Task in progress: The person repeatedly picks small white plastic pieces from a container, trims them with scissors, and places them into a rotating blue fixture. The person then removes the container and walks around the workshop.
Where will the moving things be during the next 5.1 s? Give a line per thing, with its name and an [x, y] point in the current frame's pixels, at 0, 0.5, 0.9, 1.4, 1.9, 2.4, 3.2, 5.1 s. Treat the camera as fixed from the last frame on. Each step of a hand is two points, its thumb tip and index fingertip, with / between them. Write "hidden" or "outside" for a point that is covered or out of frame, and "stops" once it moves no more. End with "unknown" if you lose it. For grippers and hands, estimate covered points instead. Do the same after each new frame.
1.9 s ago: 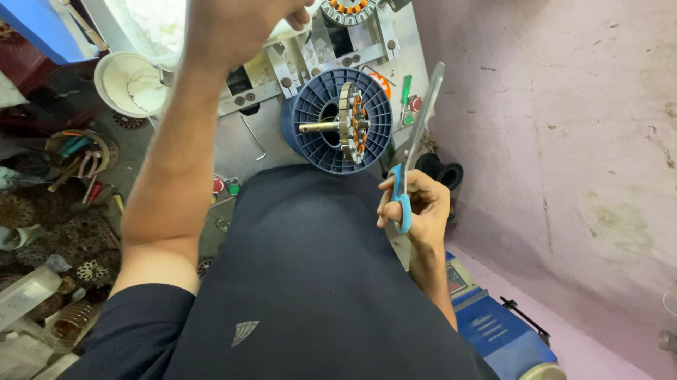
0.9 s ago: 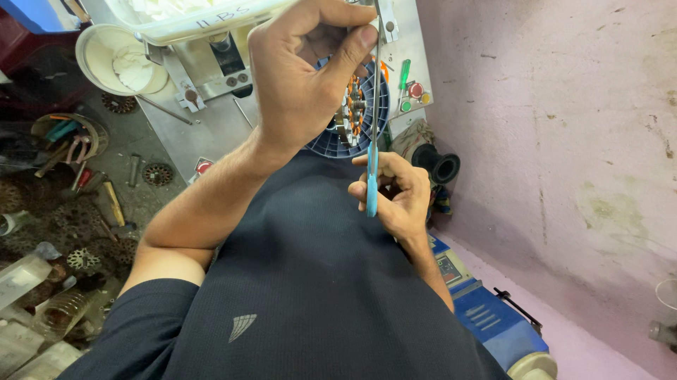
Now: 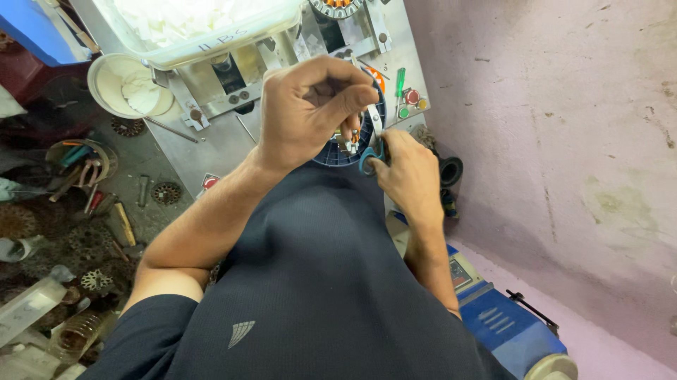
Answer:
blue-handled scissors: [376, 120] [389, 114] [389, 114] [389, 114] [389, 114] [389, 114] [389, 114] [377, 112]
copper-wound stator with shaft: [350, 132] [350, 132] [350, 132] [350, 132] [362, 124] [360, 117] [352, 110] [337, 86]
small white plastic piece: [372, 87] [385, 134] [381, 142] [372, 140] [370, 105] hidden hidden hidden
left hand: [370, 91]/[369, 85] [379, 131]/[377, 126] [370, 149]/[370, 144] [367, 143]/[365, 141] [374, 166]/[369, 77] [368, 160]/[367, 88] [350, 117]/[350, 107] unknown
right hand: [373, 155]/[382, 136] [390, 138]/[395, 134] [383, 150]/[385, 143] [377, 140]/[380, 124] [376, 107]/[378, 98] [376, 117]/[375, 109] [369, 116]/[371, 109] [358, 170]/[367, 147]

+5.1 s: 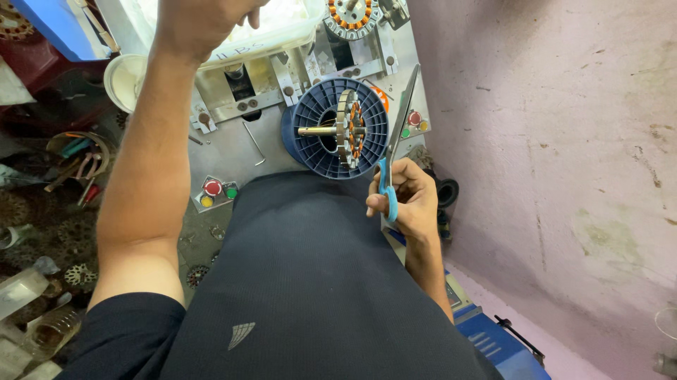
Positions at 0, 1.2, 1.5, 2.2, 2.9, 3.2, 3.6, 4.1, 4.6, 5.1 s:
blue-handled scissors: [392, 148] [381, 147] [371, 147] [370, 152] [382, 151] [393, 135] [402, 129] stops
copper-wound stator with shaft: [348, 129] [348, 129] [348, 129] [348, 129] [348, 129] [348, 129] [348, 129] [348, 129] [348, 129] [374, 138]
small white plastic piece: hidden [342, 60] [349, 61] [353, 66] [354, 80] [373, 121] [385, 148] [382, 158] [375, 157] [379, 124]
right hand: [368, 198]/[379, 177] [357, 201]/[364, 174] [351, 197]/[358, 173] [352, 199]/[359, 178] [364, 191]/[373, 176] [385, 163]/[398, 149] [391, 154]/[395, 146] [387, 164]/[392, 158] [379, 157]/[384, 142] [384, 127]/[385, 119]

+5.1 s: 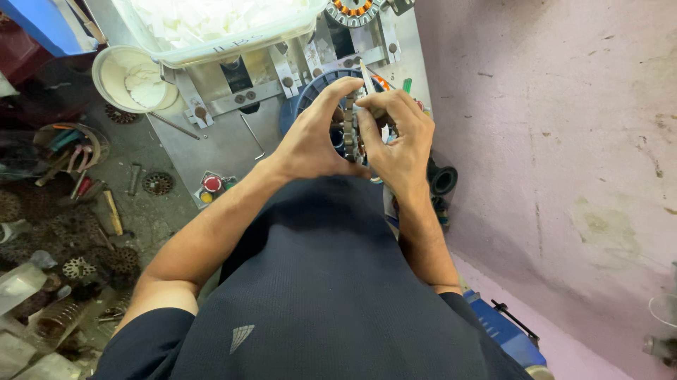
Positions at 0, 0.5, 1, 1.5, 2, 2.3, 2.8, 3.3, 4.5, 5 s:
blue-handled scissors: [381, 121] [381, 121] [381, 121] [357, 123] [379, 132] [370, 141] [372, 131] [373, 132] [389, 115] [389, 115]
copper-wound stator with shaft: [352, 125] [352, 118] [335, 116] [347, 113] stops
small white plastic piece: hidden hidden hidden hidden hidden [337, 28] [356, 32] [356, 40] [387, 146] [386, 150]
left hand: [367, 172]/[359, 80] [350, 145]/[339, 85] [317, 110]/[315, 100] unknown
right hand: [363, 111]/[363, 102] [359, 122]/[363, 103] [356, 122]/[359, 114] [355, 163]/[374, 146] [371, 159]/[378, 148] [352, 194]/[356, 166] [350, 182]/[357, 160] [355, 182]/[363, 165] [396, 151]/[400, 143] [389, 159]/[395, 151]

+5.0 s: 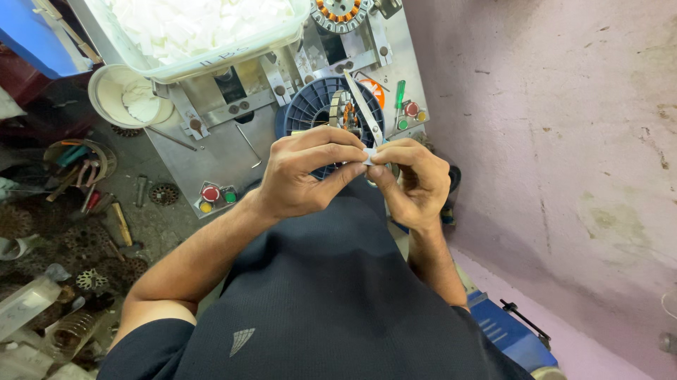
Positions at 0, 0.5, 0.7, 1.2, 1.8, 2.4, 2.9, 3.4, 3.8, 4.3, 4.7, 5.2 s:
copper-wound stator with shaft: [343, 114] [343, 114] [354, 137] [348, 137] [349, 140] [352, 146] [329, 148] [321, 159] [331, 158] [404, 208] stops
small white plastic piece: [369, 156] [366, 139] [365, 118] [358, 127] [350, 137] hidden hidden hidden hidden hidden hidden hidden
clear container of white plastic pieces: [201, 26] [201, 26] [201, 26] [201, 26] [201, 26] [201, 26] [201, 26] [201, 26] [201, 26] [192, 44] [98, 114] outside
clear plastic lid marked 11-BS: hidden hidden hidden hidden hidden hidden hidden hidden hidden hidden [212, 157] [167, 256]
left hand: [365, 166]/[364, 156] [361, 164]/[355, 124] [369, 185]/[356, 89] [363, 178]/[355, 100] [361, 181]/[343, 102] [360, 191]/[341, 101] [314, 150]/[331, 99] [313, 157]/[324, 112] [322, 159]/[312, 114] [138, 49]/[124, 47] [149, 143]/[122, 122] outside/[8, 337]
right hand: [373, 165]/[379, 157] [370, 145]/[374, 131] [369, 124]/[373, 112] [362, 139]/[357, 126] [355, 142]/[357, 131] [356, 147]/[357, 127] [341, 173]/[344, 132] [355, 161]/[360, 116] [359, 161]/[361, 114] [357, 153]/[335, 123] [336, 153]/[334, 135] [190, 282]/[192, 265]

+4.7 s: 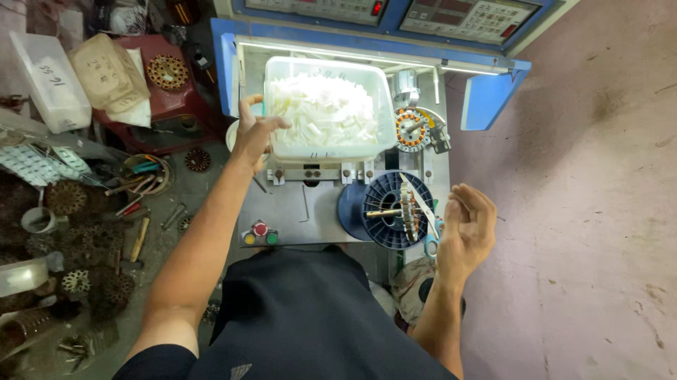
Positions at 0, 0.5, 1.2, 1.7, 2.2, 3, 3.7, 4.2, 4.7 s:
clear container of white plastic pieces: [328, 109] [137, 267] outside outside outside outside outside outside outside
clear plastic lid marked 11-BS: [317, 158] [229, 221] [118, 299] outside outside outside outside outside outside
left hand: [283, 127]/[261, 100] [82, 278]/[87, 236] outside outside outside outside outside outside outside
right hand: [445, 204]/[451, 191] [271, 254]/[263, 239] [185, 318]/[179, 307] outside outside outside outside outside outside

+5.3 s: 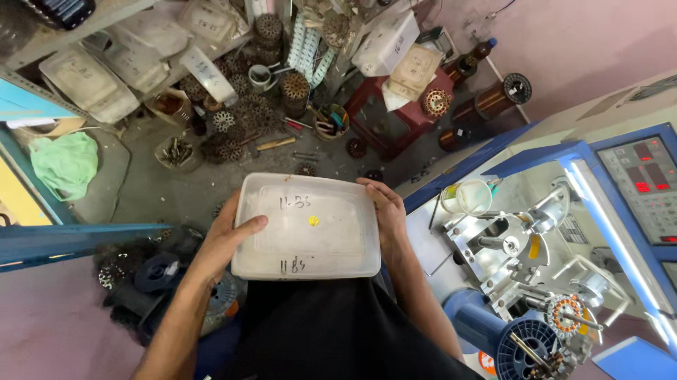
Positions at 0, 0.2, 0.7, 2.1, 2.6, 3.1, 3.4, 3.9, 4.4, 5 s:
clear container of white plastic pieces: [309, 230] [304, 227] [309, 226] [303, 243] [314, 257] [317, 238] [314, 198] [312, 155] [309, 78] [314, 61]
clear plastic lid marked 11-BS: [308, 225] [304, 222] [309, 222] [303, 239] [314, 254] [317, 235] [314, 195] [311, 153] [309, 76] [314, 60]
left hand: [264, 219]/[254, 189] [260, 215]/[253, 187] [265, 219]/[258, 188] [256, 244]/[247, 204] [272, 254]/[264, 208] [280, 252]/[265, 206] [278, 209]/[270, 183] [284, 154]/[275, 158] [284, 215]/[280, 224] [296, 201]/[290, 208]
right hand: [368, 186]/[359, 181] [366, 186]/[356, 182] [465, 255]/[495, 191] [405, 257]/[425, 187] [386, 216]/[380, 204] [385, 196]/[377, 184] [363, 189]/[364, 175] [337, 162]/[341, 162] [313, 92]/[330, 91] [335, 133]/[340, 130]

